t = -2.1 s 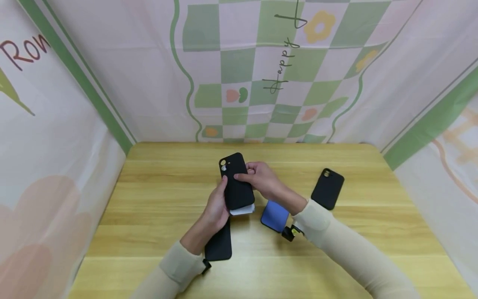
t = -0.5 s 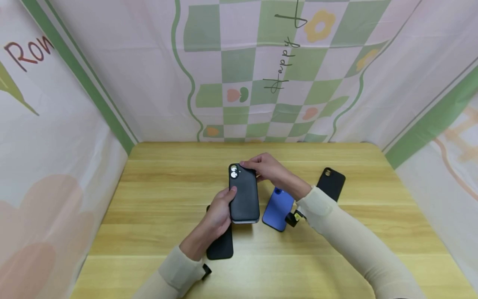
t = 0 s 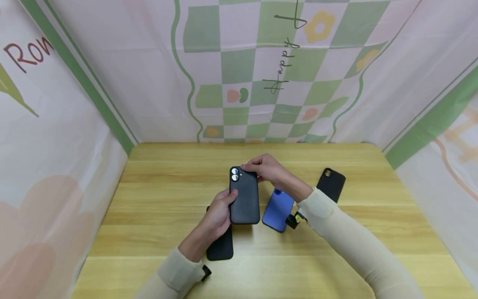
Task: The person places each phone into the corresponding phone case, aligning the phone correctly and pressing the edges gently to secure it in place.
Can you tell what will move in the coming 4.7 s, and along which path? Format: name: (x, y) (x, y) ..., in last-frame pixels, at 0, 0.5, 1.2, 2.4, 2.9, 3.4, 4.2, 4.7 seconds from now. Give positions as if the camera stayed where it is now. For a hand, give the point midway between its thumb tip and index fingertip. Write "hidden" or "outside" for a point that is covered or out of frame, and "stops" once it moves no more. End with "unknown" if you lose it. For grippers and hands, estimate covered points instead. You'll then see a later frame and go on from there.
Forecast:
white phone: (244, 195) (245, 197) (244, 197) (244, 198) (245, 198) (241, 194) (232, 184) (233, 185)
black phone case: (244, 195) (245, 197) (244, 197) (244, 198) (245, 198) (241, 194) (232, 184) (233, 185)
left hand: (251, 186) (252, 189) (253, 189) (253, 191) (250, 191) (245, 186) (236, 179) (237, 180)
right hand: (251, 170) (251, 170) (257, 172) (257, 174) (258, 173) (254, 173) (251, 185) (253, 188)

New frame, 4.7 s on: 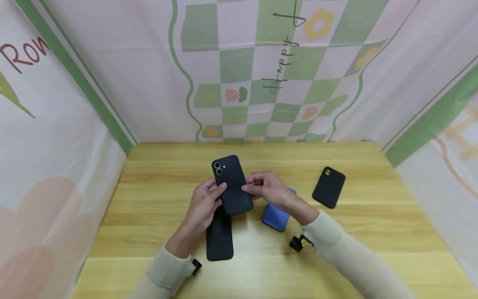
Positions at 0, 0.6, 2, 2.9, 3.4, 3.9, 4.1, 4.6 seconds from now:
white phone: (232, 185) (234, 198) (224, 180) (229, 185) (238, 197) (235, 188) (232, 184) (230, 183)
black phone case: (232, 185) (234, 198) (224, 180) (229, 185) (238, 197) (235, 188) (232, 184) (230, 183)
left hand: (237, 179) (240, 186) (224, 171) (229, 175) (238, 188) (233, 180) (229, 178) (228, 176)
right hand: (252, 188) (255, 197) (257, 183) (263, 184) (269, 187) (266, 180) (264, 184) (260, 188)

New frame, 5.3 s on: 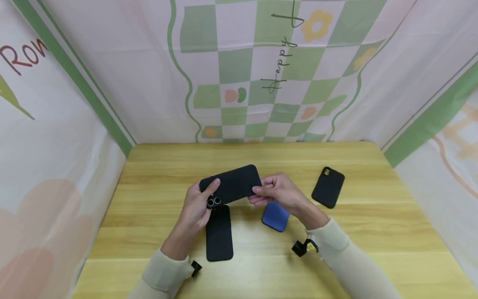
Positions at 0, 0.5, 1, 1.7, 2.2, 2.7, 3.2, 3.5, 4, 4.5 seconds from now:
white phone: (231, 185) (230, 181) (229, 173) (227, 185) (212, 176) (209, 178) stops
black phone case: (231, 185) (230, 181) (229, 173) (227, 185) (212, 176) (209, 178) stops
left hand: (227, 178) (229, 175) (233, 177) (231, 182) (216, 170) (215, 172) (210, 175) (210, 175) (211, 173) (226, 164)
right hand: (262, 192) (262, 189) (257, 186) (244, 184) (229, 180) (229, 184) (229, 183) (229, 183) (229, 181) (250, 171)

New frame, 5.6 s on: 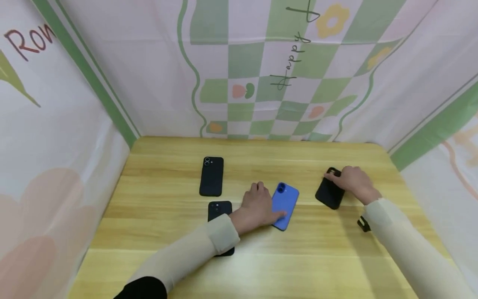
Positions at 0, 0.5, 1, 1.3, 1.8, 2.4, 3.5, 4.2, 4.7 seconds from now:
blue phone: (284, 206) (285, 207) (280, 203) (280, 202) (279, 199) (282, 198) (276, 187) stops
black phone case: (331, 188) (333, 189) (333, 189) (334, 189) (336, 185) (337, 183) (308, 165) (284, 168) (270, 172)
left hand: (285, 203) (292, 208) (286, 209) (286, 207) (283, 203) (287, 196) (277, 176) (271, 169) (269, 165)
right hand: (344, 181) (343, 184) (341, 183) (341, 183) (342, 180) (346, 177) (313, 157) (289, 159) (277, 160)

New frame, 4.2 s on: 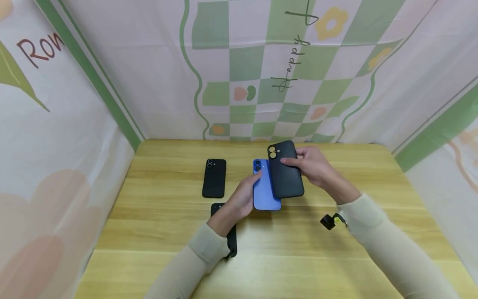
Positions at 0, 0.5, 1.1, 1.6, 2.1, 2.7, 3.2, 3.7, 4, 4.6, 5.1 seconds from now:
black phone case: (285, 169) (272, 173) (268, 176) (268, 179) (269, 182) (269, 186) (270, 189) stops
left hand: (272, 171) (270, 166) (272, 171) (273, 173) (274, 174) (276, 178) (277, 180) stops
right hand: (290, 160) (279, 161) (276, 166) (283, 156) (280, 159) (281, 161) (282, 163) (279, 164) (279, 166) stops

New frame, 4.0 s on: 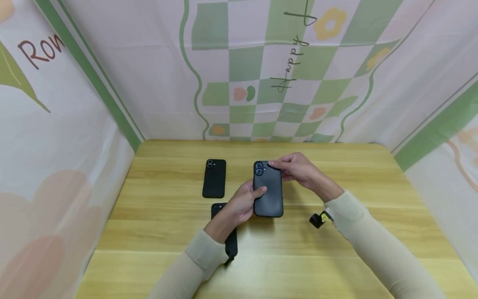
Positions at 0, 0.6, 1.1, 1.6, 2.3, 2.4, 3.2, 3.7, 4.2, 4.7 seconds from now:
blue phone: (268, 189) (269, 191) (267, 191) (271, 196) (270, 196) (268, 195) (256, 182) (255, 180) (258, 182) (259, 188)
black phone case: (268, 189) (269, 191) (267, 191) (271, 196) (270, 196) (268, 195) (256, 182) (255, 180) (258, 182) (259, 188)
left hand: (278, 181) (278, 182) (278, 182) (282, 186) (281, 187) (279, 186) (264, 173) (262, 171) (266, 176) (261, 177)
right hand: (279, 166) (281, 166) (281, 168) (275, 167) (274, 169) (275, 169) (273, 173) (271, 178) (274, 183) (276, 185)

